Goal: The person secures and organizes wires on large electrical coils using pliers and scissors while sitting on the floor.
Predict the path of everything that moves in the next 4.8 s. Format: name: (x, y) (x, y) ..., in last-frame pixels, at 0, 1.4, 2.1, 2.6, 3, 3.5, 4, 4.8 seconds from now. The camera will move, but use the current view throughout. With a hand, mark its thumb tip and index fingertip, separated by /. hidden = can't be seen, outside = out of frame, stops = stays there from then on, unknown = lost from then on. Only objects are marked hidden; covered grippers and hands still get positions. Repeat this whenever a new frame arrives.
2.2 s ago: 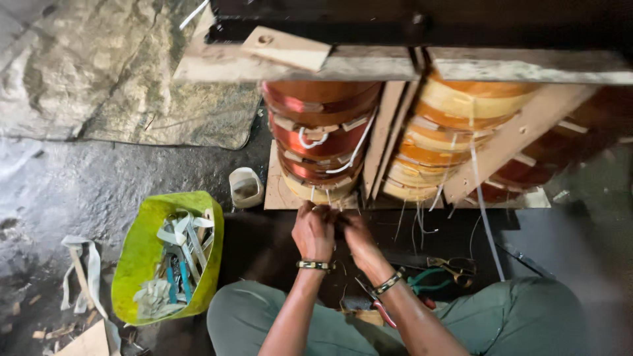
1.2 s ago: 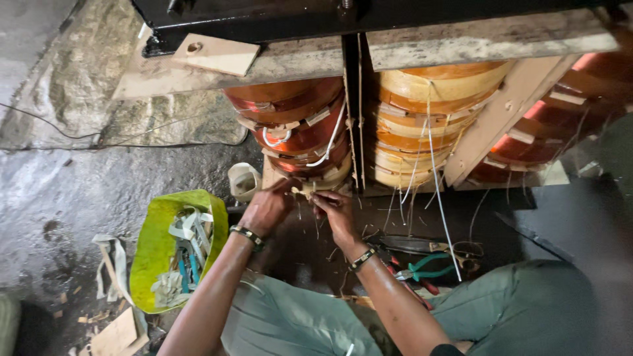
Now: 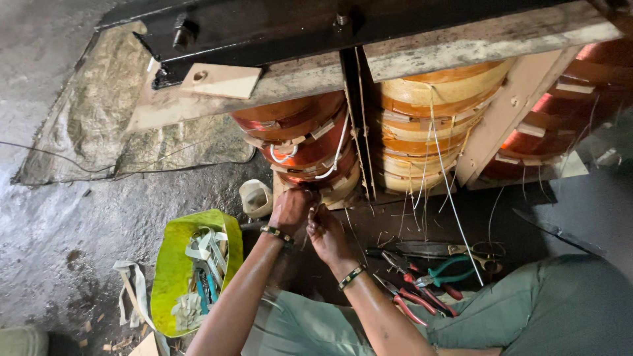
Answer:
right hand: (323, 207)/(316, 210) (322, 207)/(329, 204) (318, 212)/(323, 203) (320, 208)/(327, 209) (321, 205)/(316, 211) (322, 205)/(318, 209) (315, 206)/(322, 205) (328, 209)/(328, 212)

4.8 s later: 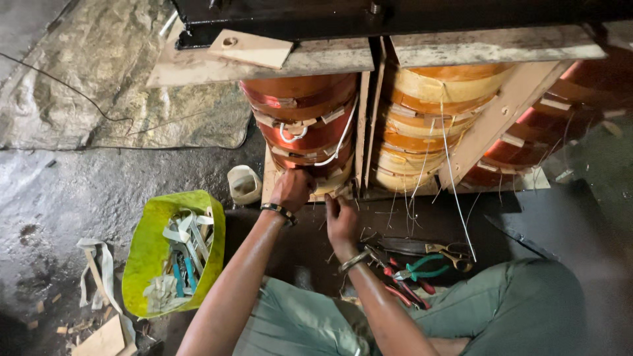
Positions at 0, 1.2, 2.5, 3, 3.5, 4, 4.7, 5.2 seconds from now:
teal-handled cutting pliers: (419, 269) (419, 269) (298, 225) (354, 259) (411, 254) (399, 247) (367, 273) (369, 269)
long white insulating sleeve: hidden outside outside outside outside (335, 326) (331, 303) (331, 299)
small white-sleeved coil wire loop: hidden hidden (304, 192) (294, 174) (298, 172) stops
left hand: (304, 183)/(310, 184) (297, 194)/(302, 191) (299, 193)/(302, 191) (299, 188)/(301, 181) (319, 206)/(312, 185) (339, 305)/(345, 298) (346, 265)/(355, 246) (346, 264)/(356, 246)
right hand: (324, 201)/(322, 204) (358, 247)/(358, 233) (298, 224)/(297, 228) (353, 276)/(364, 290) (402, 270)/(408, 275) (394, 259)/(396, 264) (371, 288)/(367, 279) (367, 279)/(369, 281)

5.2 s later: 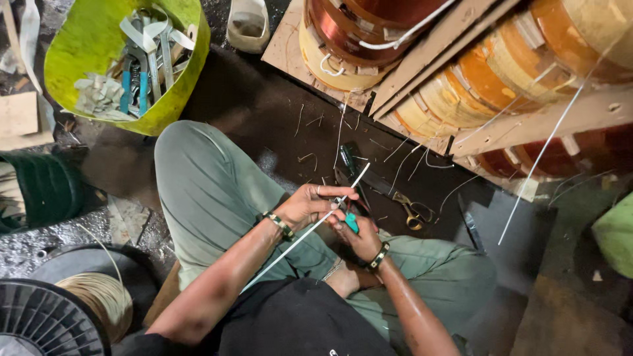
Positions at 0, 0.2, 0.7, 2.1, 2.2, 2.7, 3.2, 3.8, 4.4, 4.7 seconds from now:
teal-handled cutting pliers: (348, 219) (351, 220) (351, 218) (341, 221) (341, 226) (355, 230) stops
short white sleeve piece: hidden hidden hidden hidden (315, 149) (382, 202) (439, 183) (394, 197) (387, 202) (387, 203)
left hand: (335, 207)/(353, 194) (335, 208)/(351, 191) (333, 203)/(351, 185) (334, 165)/(343, 140) (321, 156)/(327, 131) (351, 208)/(369, 207) (415, 133)/(406, 126) (413, 136)/(410, 134) (419, 137)/(414, 136) (420, 138)/(414, 139)
right hand: (336, 224)/(335, 226) (341, 226)/(337, 217) (340, 221)/(337, 219) (332, 233)/(336, 215) (335, 231)/(345, 212) (390, 203)/(383, 196) (443, 182)/(434, 174) (396, 195)/(403, 181) (388, 201)/(392, 183) (389, 201)/(394, 181)

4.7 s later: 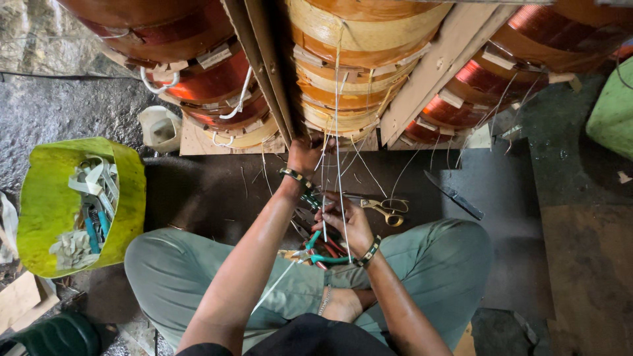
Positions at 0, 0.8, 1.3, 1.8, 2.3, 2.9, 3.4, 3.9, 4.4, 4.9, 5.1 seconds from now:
short white sleeve piece: (324, 218) (324, 220) (323, 218) (323, 220) (323, 216) (327, 187) (330, 174) (330, 173) (330, 171) hidden hidden
left hand: (335, 142)/(332, 145) (333, 142)/(331, 144) (331, 143)/(327, 140) (331, 142)/(326, 141) (328, 145)/(328, 141) (326, 144)/(327, 143) (328, 142)/(320, 143) (335, 146)/(330, 152) (324, 154)/(327, 158) (301, 159)/(312, 163) (309, 176)/(309, 168)
right hand: (324, 216)/(323, 195) (323, 219)/(323, 196) (323, 218)/(322, 195) (322, 219)/(323, 194) (323, 215)/(324, 194) (331, 170)/(330, 163) (330, 172)/(328, 172) (335, 172)/(330, 174) (331, 178)/(327, 180) (330, 181)/(324, 178) (323, 195)/(318, 186)

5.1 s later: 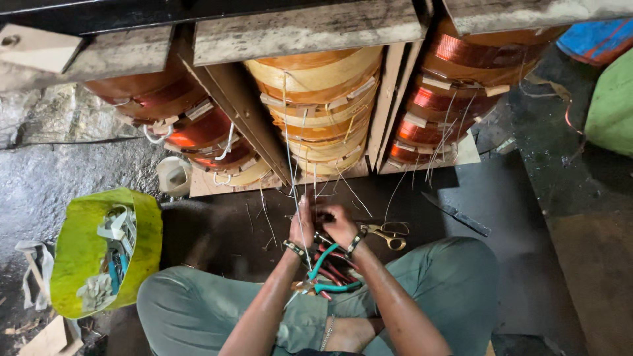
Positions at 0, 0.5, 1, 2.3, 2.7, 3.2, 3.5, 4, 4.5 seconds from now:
short white sleeve piece: hidden hidden (359, 238) (344, 247) (346, 232) (340, 199) (340, 192) stops
left hand: (306, 202)/(307, 195) (327, 188)/(323, 175) (333, 166)/(334, 175) (332, 165)/(337, 170) (328, 164)/(334, 169) (329, 169)/(332, 169) (331, 169)/(333, 169) (334, 175)/(335, 180) (335, 173)/(334, 175)
right hand: (322, 219)/(315, 211) (334, 221)/(329, 217) (360, 216)/(359, 212) (347, 224)/(345, 214) (347, 212)/(346, 202) (339, 181)/(348, 175) (340, 181)/(347, 178) (340, 188)/(335, 188) (344, 201)/(344, 200)

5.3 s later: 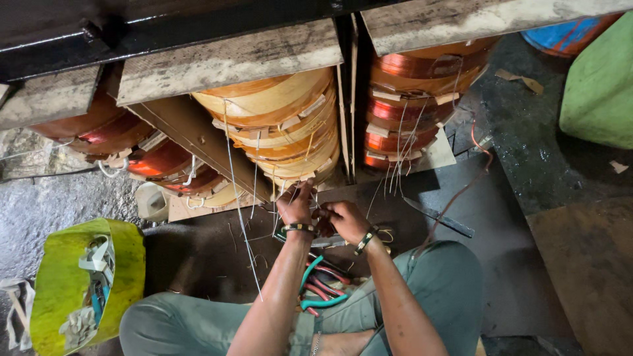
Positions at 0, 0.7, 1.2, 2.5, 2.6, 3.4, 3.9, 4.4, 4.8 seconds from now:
short white sleeve piece: (318, 205) (320, 208) (318, 211) (312, 190) (312, 189) (321, 188) hidden hidden hidden
left hand: (310, 181)/(308, 182) (309, 185)/(312, 188) (315, 198)/(309, 198) (277, 210)/(286, 201) (285, 206)/(295, 195) (289, 194)/(289, 193) (288, 192)/(291, 182) (293, 187)/(292, 187) (308, 184)/(304, 182)
right hand: (323, 213)/(319, 218) (324, 213)/(323, 215) (319, 211)/(318, 210) (314, 198)/(312, 192) (313, 198)/(312, 192) (307, 194)/(305, 191) (313, 191)/(308, 191) (302, 201)/(306, 191) (311, 199)/(313, 194)

